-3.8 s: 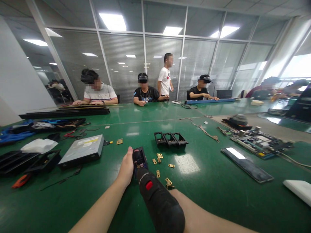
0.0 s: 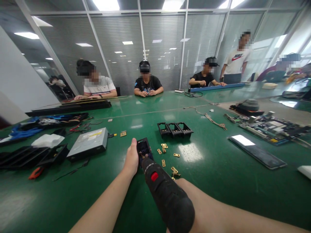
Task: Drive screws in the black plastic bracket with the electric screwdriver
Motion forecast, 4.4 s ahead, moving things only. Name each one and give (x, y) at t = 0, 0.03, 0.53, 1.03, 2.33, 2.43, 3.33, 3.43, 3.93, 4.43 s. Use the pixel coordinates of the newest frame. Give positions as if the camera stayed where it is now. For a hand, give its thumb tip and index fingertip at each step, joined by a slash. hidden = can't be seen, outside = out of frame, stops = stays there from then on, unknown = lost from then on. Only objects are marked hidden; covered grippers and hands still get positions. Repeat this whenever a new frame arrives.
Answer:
right hand: outside/(171, 217) outside/(171, 218) outside/(170, 219) outside/(173, 220) outside/(166, 219) outside/(166, 221) outside/(169, 216) outside/(169, 217) outside/(168, 218) outside/(168, 222)

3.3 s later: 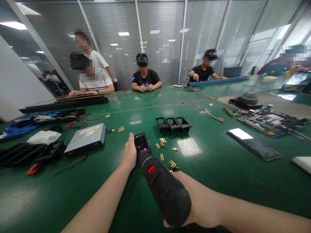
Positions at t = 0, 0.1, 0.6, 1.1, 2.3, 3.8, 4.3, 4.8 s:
black electric screwdriver with red switch: (164, 186) (164, 185) (163, 185) (163, 185) (166, 181) hidden (170, 177) (169, 179)
right hand: outside/(166, 207) outside/(166, 208) outside/(165, 209) outside/(166, 212) outside/(168, 215) unknown

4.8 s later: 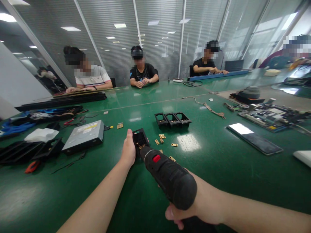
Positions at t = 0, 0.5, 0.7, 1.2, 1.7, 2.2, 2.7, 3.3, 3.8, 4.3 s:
black electric screwdriver with red switch: (169, 175) (164, 181) (161, 185) (164, 181) stops
right hand: outside/(163, 200) outside/(160, 213) outside/(152, 195) outside/(151, 196) outside/(147, 195) outside/(151, 199) outside/(152, 199) outside/(160, 206) outside/(156, 203) outside/(158, 207)

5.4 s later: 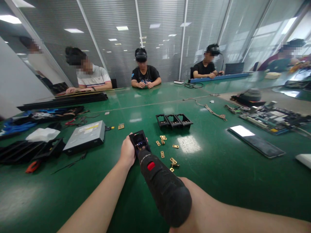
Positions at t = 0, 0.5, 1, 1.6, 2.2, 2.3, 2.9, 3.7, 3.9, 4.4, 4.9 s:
right hand: outside/(161, 205) outside/(165, 209) outside/(158, 205) outside/(167, 213) outside/(154, 200) outside/(156, 202) outside/(158, 205) outside/(154, 202) outside/(150, 202) outside/(153, 202) outside/(157, 206)

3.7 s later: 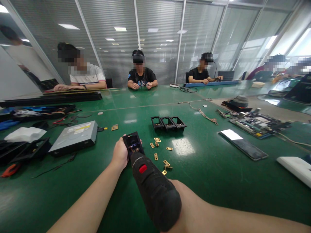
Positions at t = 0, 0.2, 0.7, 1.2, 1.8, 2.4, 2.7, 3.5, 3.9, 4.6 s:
right hand: outside/(146, 207) outside/(142, 206) outside/(144, 207) outside/(149, 211) outside/(158, 214) outside/(143, 202) outside/(146, 205) outside/(146, 205) outside/(152, 212) outside/(152, 211)

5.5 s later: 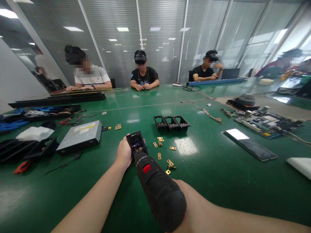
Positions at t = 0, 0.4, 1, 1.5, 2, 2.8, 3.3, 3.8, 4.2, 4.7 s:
right hand: outside/(163, 214) (148, 231)/(146, 201) (146, 197)/(146, 196) (146, 216)/(145, 200) outside/(143, 201) outside/(144, 203) outside/(144, 201) (147, 205)/(146, 198) outside/(146, 204) outside/(144, 205)

